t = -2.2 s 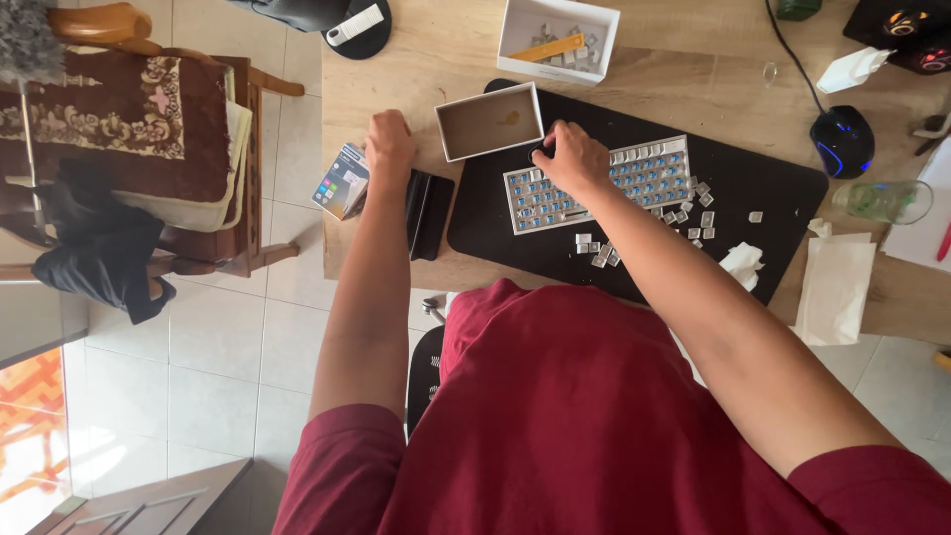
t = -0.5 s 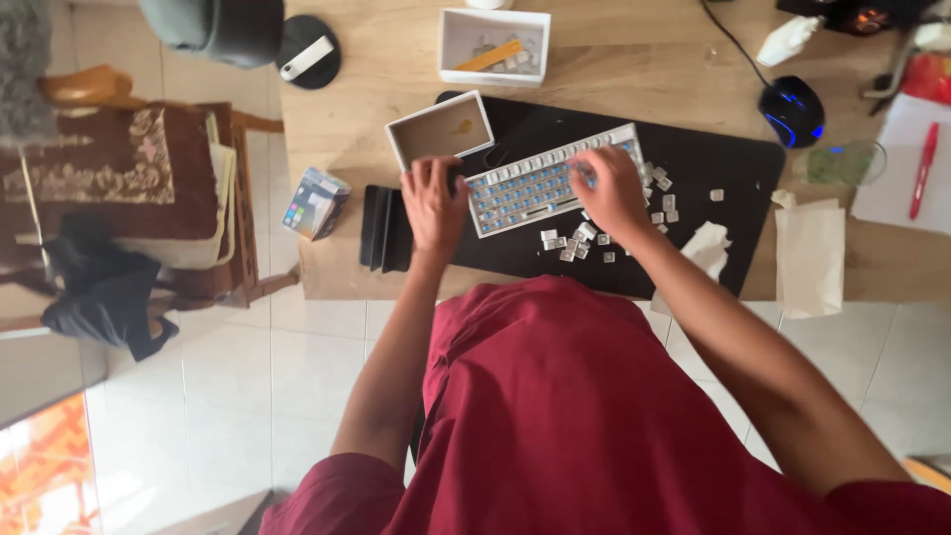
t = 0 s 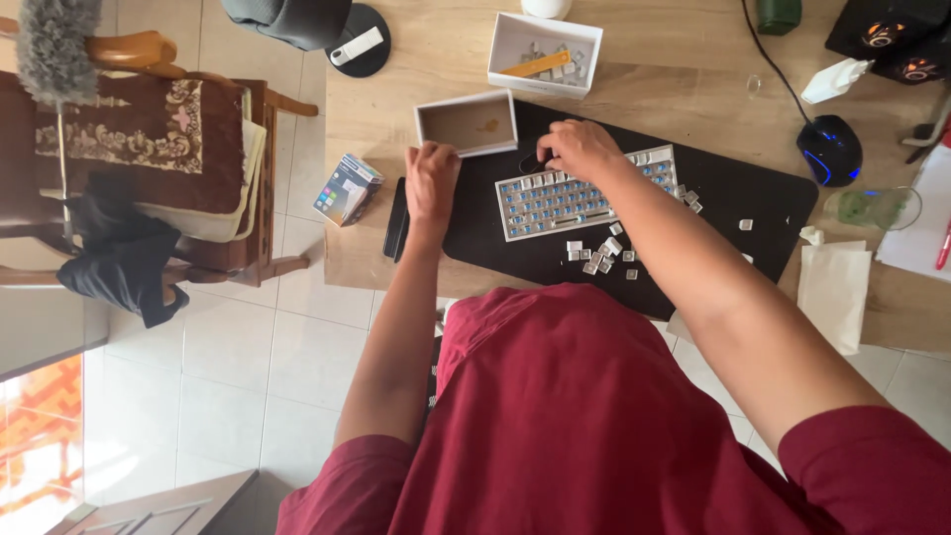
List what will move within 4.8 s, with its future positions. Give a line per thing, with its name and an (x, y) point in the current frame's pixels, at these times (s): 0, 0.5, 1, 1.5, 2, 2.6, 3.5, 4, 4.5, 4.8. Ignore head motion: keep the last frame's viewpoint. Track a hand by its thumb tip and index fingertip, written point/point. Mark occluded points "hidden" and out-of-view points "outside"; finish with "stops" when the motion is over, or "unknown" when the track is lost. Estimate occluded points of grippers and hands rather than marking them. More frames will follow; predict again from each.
empty white cardboard box: (465, 125) (443, 115) stops
white mechanical keyboard with blue switches: (587, 193) (587, 193) (595, 198) (592, 201) (592, 198) (606, 179) (596, 183) stops
small keycap puller: (530, 162) (532, 167) hidden hidden hidden (630, 214) (603, 227) (556, 217) (525, 197) (524, 195)
left hand: (452, 158)/(456, 155) (432, 152)/(432, 131) (534, 255)/(509, 179) (541, 257)/(525, 179) (544, 256)/(530, 180) (551, 234)/(537, 168) (535, 245)/(515, 177) (531, 250)/(507, 181) (520, 258)/(509, 182) (517, 255)/(505, 180)
right hand: (550, 167)/(546, 158) (547, 170)/(544, 155) (544, 159)/(541, 158) (534, 173)/(531, 153) (560, 139)/(568, 137) (647, 199)/(627, 214) (610, 210)/(601, 221) (552, 217)/(562, 209) (515, 202)/(538, 190) (513, 196)/(533, 186)

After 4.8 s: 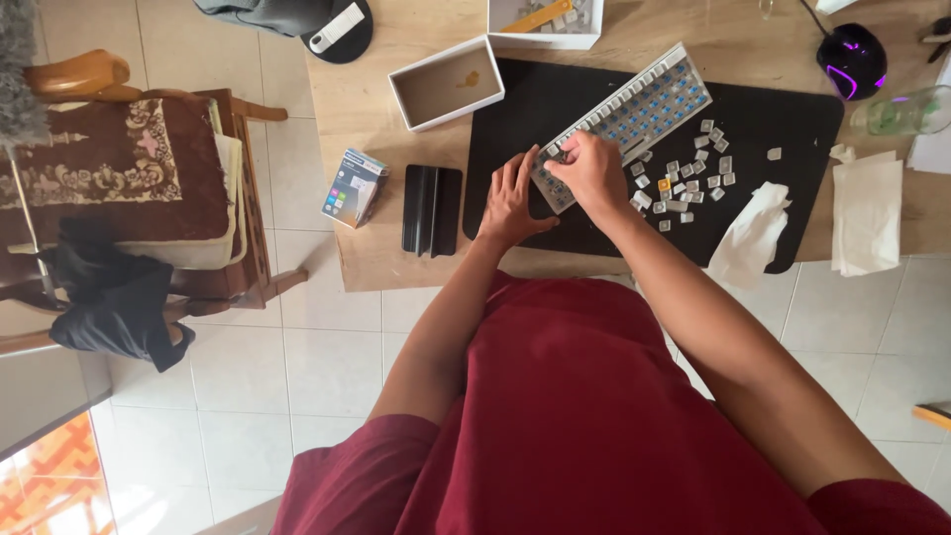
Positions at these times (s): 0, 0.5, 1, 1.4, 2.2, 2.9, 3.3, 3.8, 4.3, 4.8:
small keycap puller: (562, 158) (555, 148) (552, 153) (547, 155) (550, 161) (596, 171) (558, 154) stops
right hand: (545, 162)/(564, 148) (540, 154)/(557, 149) (542, 164)/(573, 149) (542, 159)/(567, 156) (550, 163)/(577, 167) (593, 171)/(624, 181) (553, 156)/(581, 160) (553, 150)/(580, 159) (553, 153)/(585, 144) (551, 152)/(582, 156)

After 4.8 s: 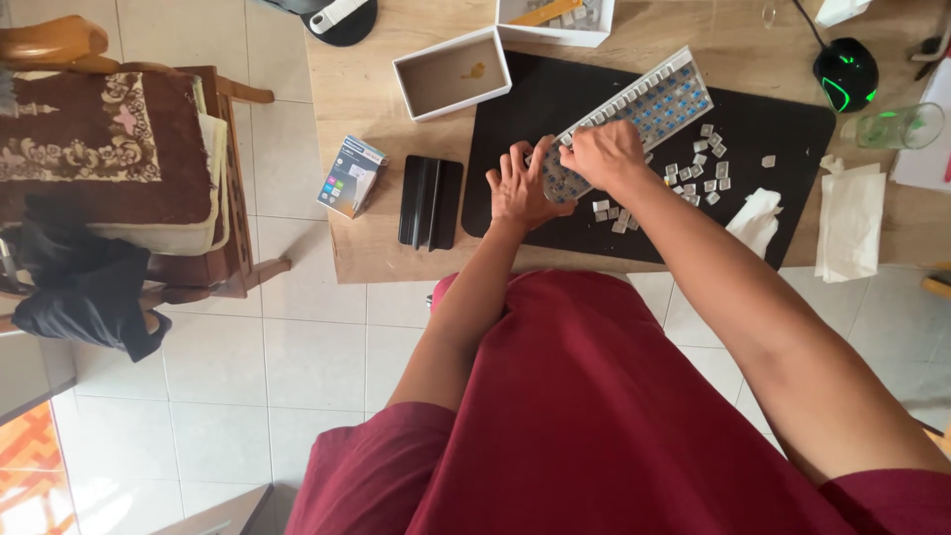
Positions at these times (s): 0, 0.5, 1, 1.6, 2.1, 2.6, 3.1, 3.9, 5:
small keycap puller: (565, 146) (566, 148) (566, 149) (601, 152) (654, 181) (584, 147) stops
left hand: (572, 211)/(549, 137) (574, 211)/(550, 138) (586, 208)/(560, 132) (582, 214)/(563, 137) (585, 212)/(562, 132) (581, 212)/(560, 131) (583, 213)/(562, 130) stops
right hand: (560, 149)/(591, 156) (561, 151)/(590, 156) (563, 157)/(591, 157) (600, 149)/(637, 165) (648, 189)/(675, 199) (577, 154)/(602, 151) (573, 143)/(597, 155) stops

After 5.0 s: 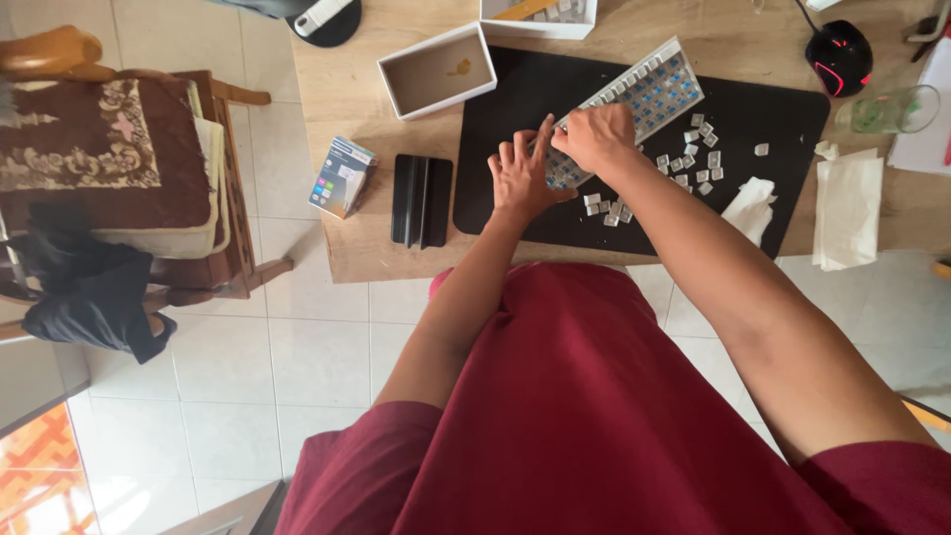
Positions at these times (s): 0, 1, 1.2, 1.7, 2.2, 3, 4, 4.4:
small keycap puller: (562, 131) (639, 153) (660, 165) (610, 144) (579, 127) (573, 127) (577, 130) (645, 134)
right hand: (554, 129)/(581, 137) (632, 156)/(656, 166) (652, 170)/(679, 175) (603, 142)/(629, 147) (571, 133)/(600, 129) (570, 128)/(596, 137) (570, 134)/(600, 141) (638, 141)/(667, 152)

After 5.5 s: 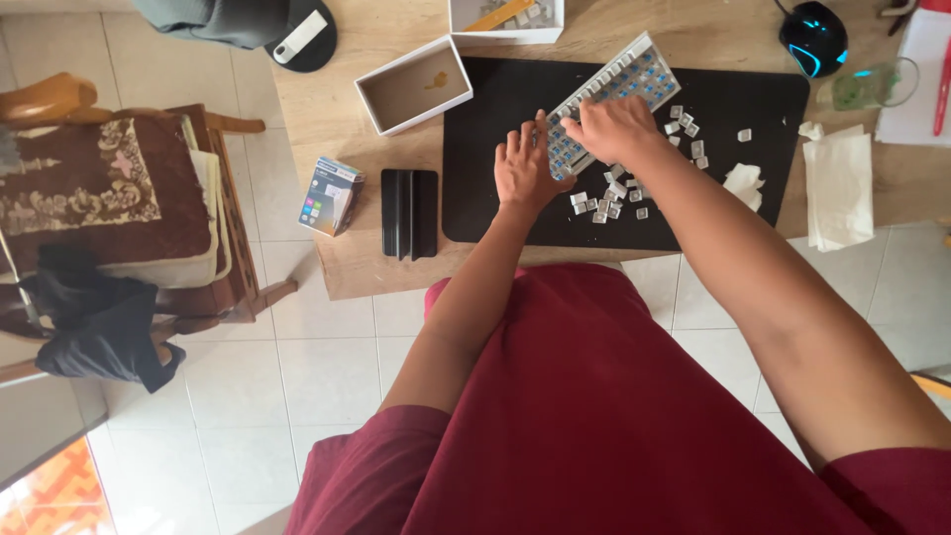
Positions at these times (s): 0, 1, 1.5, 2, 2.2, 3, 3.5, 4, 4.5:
small keycap puller: (572, 117) (568, 116) (571, 116) (570, 114) (562, 114) (560, 112) (618, 135) (647, 163) (582, 121)
left hand: (570, 182)/(537, 111) (573, 182)/(541, 108) (574, 182)/(543, 107) (574, 180)/(543, 106) (572, 179)/(543, 99) (576, 180)/(546, 99) (576, 182)/(545, 100) (577, 183)/(546, 103) (578, 182)/(558, 94)
right hand: (561, 122)/(591, 117) (560, 118)/(591, 103) (562, 125)/(594, 126) (562, 119)/(599, 123) (554, 116)/(578, 116) (557, 115)/(587, 124) (606, 130)/(649, 155) (637, 166)/(676, 177) (577, 121)/(603, 110)

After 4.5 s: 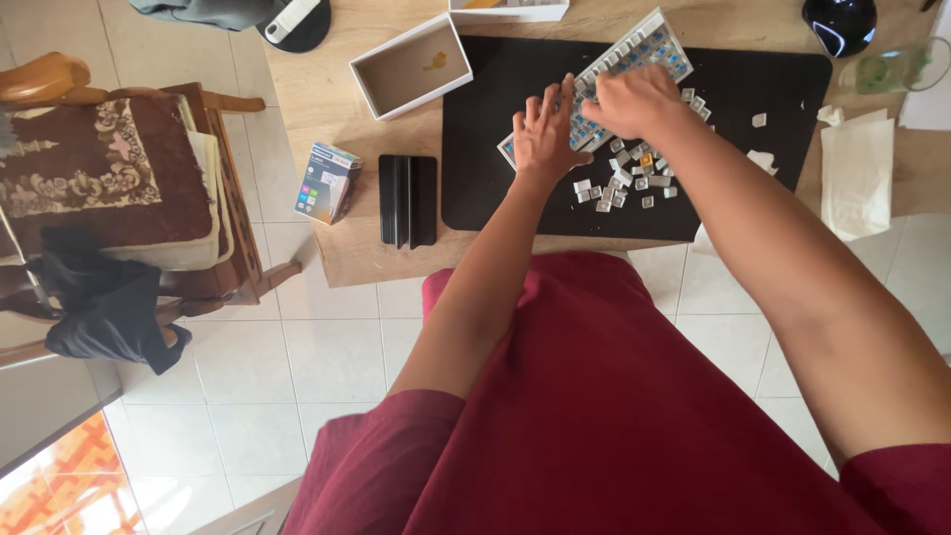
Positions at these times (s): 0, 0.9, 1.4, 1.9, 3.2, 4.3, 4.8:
small keycap puller: (591, 101) (584, 86) (582, 89) (581, 90) (660, 125) (581, 78) (580, 83)
right hand: (586, 101)/(615, 89) (577, 92)/(612, 76) (576, 91)/(614, 89) (572, 94)/(610, 101) (651, 129)/(684, 141) (578, 79)/(608, 86) (578, 90)/(609, 96)

